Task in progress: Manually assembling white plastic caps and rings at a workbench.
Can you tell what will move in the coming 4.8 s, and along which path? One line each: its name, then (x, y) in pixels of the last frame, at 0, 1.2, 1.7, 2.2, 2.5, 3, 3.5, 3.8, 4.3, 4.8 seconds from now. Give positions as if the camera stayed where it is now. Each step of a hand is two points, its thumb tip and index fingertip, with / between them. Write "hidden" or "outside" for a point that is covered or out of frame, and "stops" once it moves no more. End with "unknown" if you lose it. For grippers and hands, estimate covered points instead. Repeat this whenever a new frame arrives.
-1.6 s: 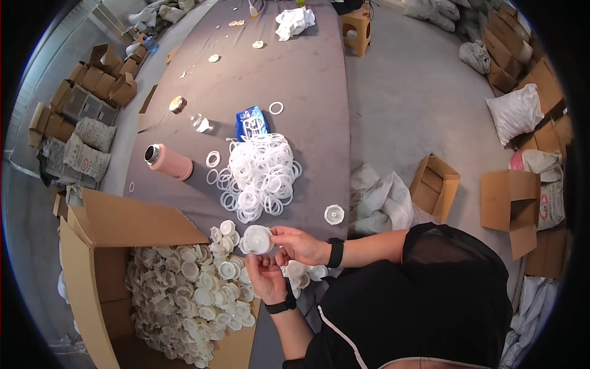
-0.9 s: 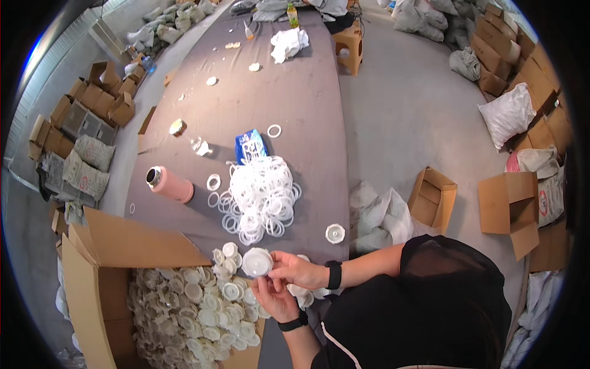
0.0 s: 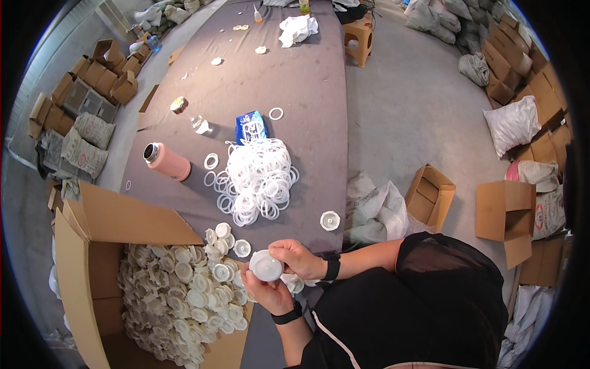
white plastic cap: (265, 266) (294, 250) (294, 250) (294, 250) hidden hidden hidden hidden hidden hidden
white plastic cap: (242, 248) (242, 248) (242, 248) (242, 248) (260, 241) (283, 234) (284, 242) (278, 244) (286, 242) (285, 247)
white plastic ring: hidden hidden hidden hidden hidden hidden hidden hidden (255, 236) (275, 254)
left hand: (245, 271)/(255, 268) (238, 241)/(230, 230) (226, 232)/(221, 227) (236, 235)/(225, 226) (266, 248)/(254, 238) (244, 224)/(239, 220) (227, 215)/(219, 214) (239, 226)/(235, 228) (250, 241)/(248, 239) (281, 252)/(275, 250)
right hand: (272, 251)/(273, 263) (284, 280)/(289, 277) (281, 280)/(284, 276) (281, 275)/(281, 271) (274, 245)/(274, 250) (286, 236)/(288, 238) (285, 240)/(284, 242) (277, 240)/(277, 242) (283, 236)/(284, 241) (280, 243)/(282, 247)

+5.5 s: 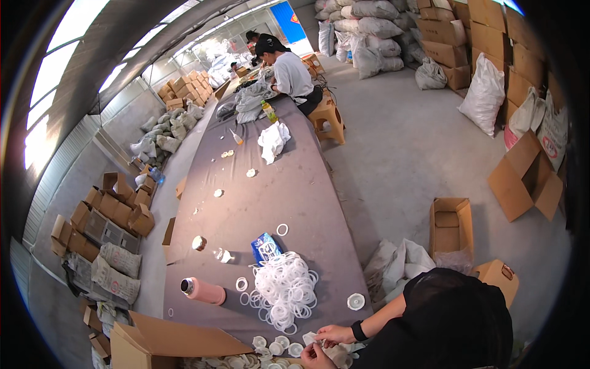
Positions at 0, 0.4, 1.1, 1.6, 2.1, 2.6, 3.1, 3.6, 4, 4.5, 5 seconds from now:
white plastic cap: (310, 339) (309, 342) (302, 343) (300, 341) (310, 350) (331, 361) (338, 356) stops
white plastic ring: (310, 345) (309, 351) (304, 345) (302, 344) (311, 351) (333, 363) hidden hidden hidden hidden hidden
white plastic cap: (295, 350) (295, 350) (295, 350) (295, 350) (295, 350) (295, 350) (295, 350) (311, 344) (324, 338) (323, 333) (322, 328)
white plastic ring: hidden hidden (288, 328) (288, 328) (288, 328) (288, 328) (288, 328) (288, 328) (288, 328) (291, 329) (300, 334)
left hand: (315, 344)/(314, 345) (312, 349)/(310, 348) (302, 355)/(303, 351) (302, 355)/(303, 353) (297, 358)/(297, 353) (316, 359)/(319, 357) (316, 355)/(314, 356) (310, 349)/(309, 348) (322, 348)/(320, 346) (307, 333)/(302, 332) (310, 336)/(308, 337)
right hand: (314, 337)/(316, 340) (313, 343)/(316, 343) (311, 333)/(309, 339) (310, 337)/(308, 341) (311, 337)/(314, 346) (321, 353)/(332, 357) (329, 347)/(325, 345) (319, 335)/(313, 330) (330, 334)/(321, 335) (342, 336)/(330, 338) (329, 330)/(329, 331)

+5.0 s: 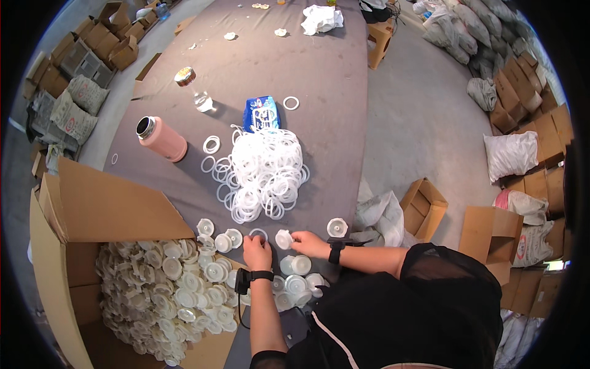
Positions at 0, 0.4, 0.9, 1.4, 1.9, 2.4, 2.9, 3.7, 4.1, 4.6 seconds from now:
white plastic cap: (284, 240) (285, 240) (280, 246) (279, 248) (278, 248) (280, 258) (289, 287) (281, 262) (287, 277) (287, 277)
white plastic ring: (258, 236) (262, 240) (274, 246) (275, 250) (276, 250) (277, 259) (289, 289) hidden hidden hidden
white plastic cap: (234, 238) (234, 238) (234, 238) (234, 238) (234, 238) (234, 238) (234, 238) (234, 238) (244, 235) (275, 238)
left hand: (265, 243)/(262, 242) (268, 248)/(266, 247) (285, 255)/(282, 252) (279, 258)/(272, 256) (264, 259)/(264, 256) (259, 266)/(268, 255) (270, 273)/(271, 279) (274, 263)/(272, 260) (245, 245)/(242, 242) (243, 220)/(236, 220)
right hand: (291, 246)/(289, 246) (285, 239)/(287, 246) (285, 242)/(282, 249) (283, 248)/(284, 254) (284, 250)/(282, 253) (281, 246)/(278, 256) (280, 267)/(287, 279) (285, 264)/(280, 257) (283, 253)/(276, 239) (280, 234)/(280, 237)

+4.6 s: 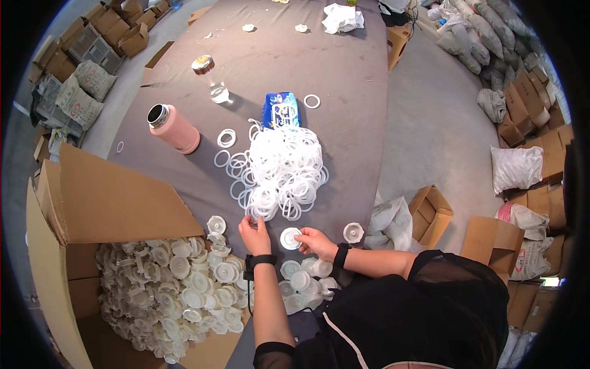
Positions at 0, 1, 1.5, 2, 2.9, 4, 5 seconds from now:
white plastic cap: (290, 239) (286, 245) (286, 250) (278, 253) (289, 276) hidden hidden
white plastic ring: (255, 217) (275, 249) (284, 254) (276, 255) (288, 278) hidden hidden
white plastic cap: (257, 251) (257, 251) (257, 251) (257, 251) (257, 251) (257, 251) (289, 239)
left hand: (258, 219)/(250, 218) (271, 263)/(268, 260) (284, 267)/(283, 263) (274, 266)/(267, 260) (266, 270)/(275, 272) (268, 262)/(269, 264) (266, 231)/(259, 228)
right hand: (296, 236)/(295, 238) (293, 245)/(291, 246) (292, 251)/(290, 251) (291, 260)/(286, 259) (295, 263)/(297, 279) (292, 290)/(300, 291) (293, 241)/(290, 239)

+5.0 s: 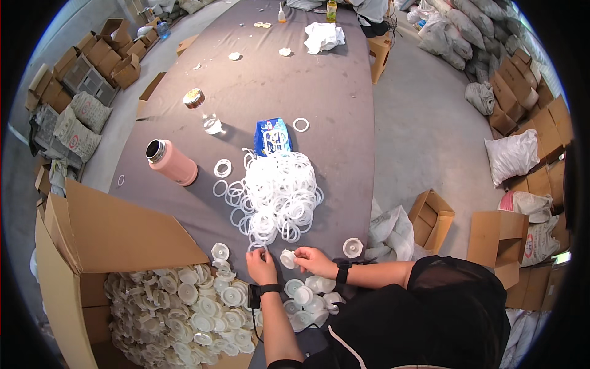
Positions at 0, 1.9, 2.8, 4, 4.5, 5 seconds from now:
white plastic cap: (289, 258) (287, 272) (303, 299) hidden hidden hidden
white plastic ring: (257, 249) (282, 273) (299, 298) hidden hidden hidden
white plastic cap: (264, 317) (264, 317) (264, 317) (264, 317) (263, 317) (297, 284)
left hand: (268, 253)/(261, 250) (282, 284)/(276, 278) (274, 289)/(281, 294) (301, 322)/(291, 321) (275, 321)/(270, 319) (281, 291)/(278, 286)
right hand: (294, 260)/(291, 258) (294, 275)/(293, 275) (299, 278)/(304, 295) (309, 304)/(297, 298) (314, 290)/(305, 283) (297, 278)/(291, 276)

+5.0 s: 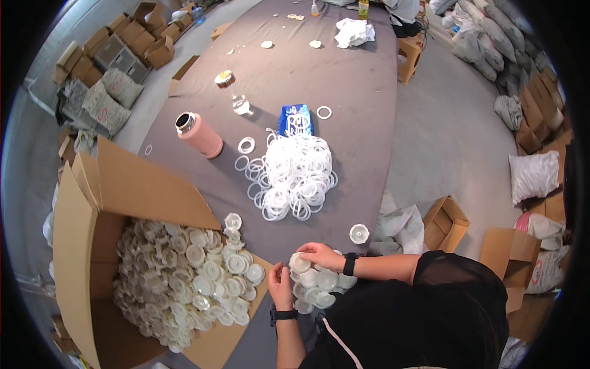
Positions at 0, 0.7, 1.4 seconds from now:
white plastic cap: (300, 263) (304, 241) (294, 242)
white plastic ring: hidden (275, 219) (263, 234)
left hand: (284, 268)/(282, 263) (273, 228)/(265, 218) (265, 244)/(265, 239)
right hand: (300, 257)/(296, 255) (310, 233)/(306, 234) (302, 237)/(295, 238)

